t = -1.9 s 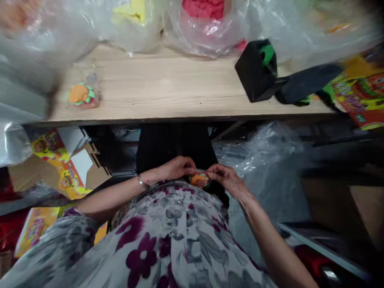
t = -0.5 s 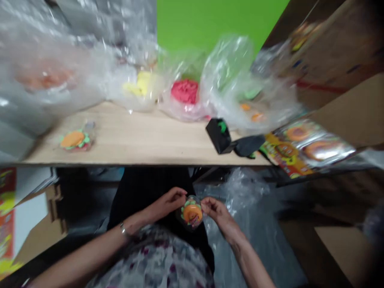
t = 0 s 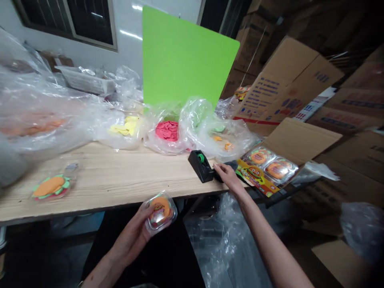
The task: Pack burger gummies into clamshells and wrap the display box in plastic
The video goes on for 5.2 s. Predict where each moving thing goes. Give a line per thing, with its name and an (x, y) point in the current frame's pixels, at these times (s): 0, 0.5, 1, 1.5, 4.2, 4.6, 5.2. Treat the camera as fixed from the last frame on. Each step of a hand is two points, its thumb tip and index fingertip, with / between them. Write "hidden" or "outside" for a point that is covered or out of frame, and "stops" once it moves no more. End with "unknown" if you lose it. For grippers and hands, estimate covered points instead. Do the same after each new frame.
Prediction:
burger gummy in clear clamshell: (160, 213) (160, 206) (173, 187) (176, 187) hidden hidden hidden
burger gummy in clear clamshell: (52, 186) (52, 186) (52, 186) (52, 186) (52, 186) (52, 186) (75, 192)
left hand: (155, 206)/(159, 198) (155, 200)/(159, 195) (164, 179)/(173, 178) (168, 182)/(176, 179) (49, 219)/(57, 215) outside/(18, 192) (30, 202)/(73, 183)

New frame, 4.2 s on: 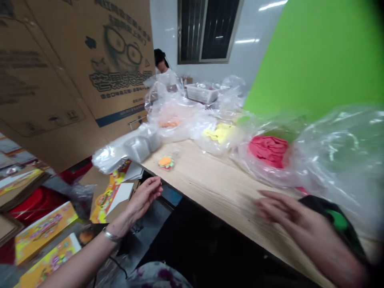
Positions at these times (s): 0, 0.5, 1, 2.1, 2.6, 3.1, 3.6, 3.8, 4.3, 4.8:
burger gummy in clear clamshell: (166, 162) (166, 162) (174, 172) (216, 217) (216, 216) (216, 217) (227, 279) outside outside outside
left hand: (160, 181)/(161, 180) (148, 158)/(154, 156) (158, 166)/(174, 165) (209, 198)/(225, 205) (212, 200)/(225, 205) (204, 194)/(228, 213) (226, 281)/(233, 260) outside/(224, 286) outside outside
right hand: (270, 205)/(264, 195) (177, 162)/(177, 163) (180, 173)/(187, 171) (228, 226)/(230, 203) (219, 233)/(222, 211) (213, 240)/(216, 219) (238, 269)/(235, 252) outside outside outside

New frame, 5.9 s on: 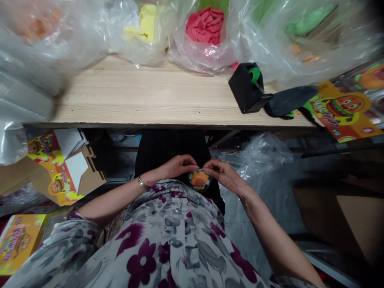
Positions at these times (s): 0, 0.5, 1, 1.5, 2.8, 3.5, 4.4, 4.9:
burger gummy in clear clamshell: (200, 179) (203, 187) (202, 183) (202, 189) (198, 124) (220, 117) (226, 123) (239, 126)
left hand: (198, 168)/(195, 168) (203, 175)/(198, 177) (200, 174)/(195, 172) (201, 177)/(197, 178) (194, 109)/(197, 113) (217, 100)/(221, 107) (222, 103)/(228, 115) (257, 110)/(245, 110)
right hand: (204, 170)/(204, 172) (203, 178)/(204, 179) (203, 174)/(203, 174) (202, 179)/(202, 180) (269, 97)/(265, 104) (235, 125)/(232, 134) (230, 139)/(264, 115) (271, 138)/(282, 100)

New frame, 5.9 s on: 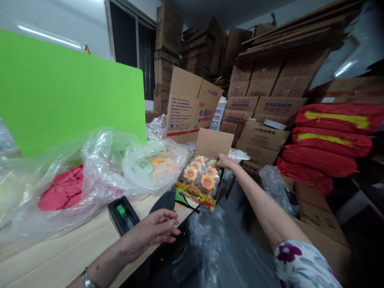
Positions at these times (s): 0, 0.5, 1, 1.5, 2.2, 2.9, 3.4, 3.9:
yellow burger gummy display box: (200, 179) (174, 198) hidden hidden hidden hidden hidden hidden
left hand: (175, 218)/(176, 216) outside/(138, 268) unknown

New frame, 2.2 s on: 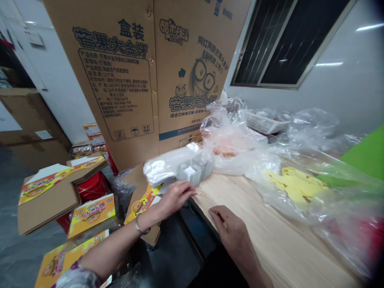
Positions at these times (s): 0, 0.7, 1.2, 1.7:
left hand: (195, 192)/(191, 192) (176, 166)/(172, 163) (179, 158)/(175, 156) (174, 162)/(170, 157)
right hand: (215, 212)/(212, 213) (211, 214)/(206, 211) (179, 176)/(177, 163) unknown

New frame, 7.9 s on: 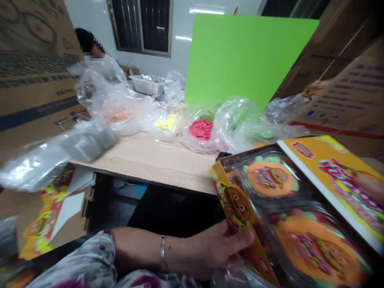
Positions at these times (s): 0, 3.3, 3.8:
yellow burger gummy display box: (297, 212) (157, 178) (157, 178)
clear plastic wrapping bag: (240, 276) (141, 159) (152, 137)
left hand: (246, 229)/(255, 241) (159, 113)/(164, 125) unknown

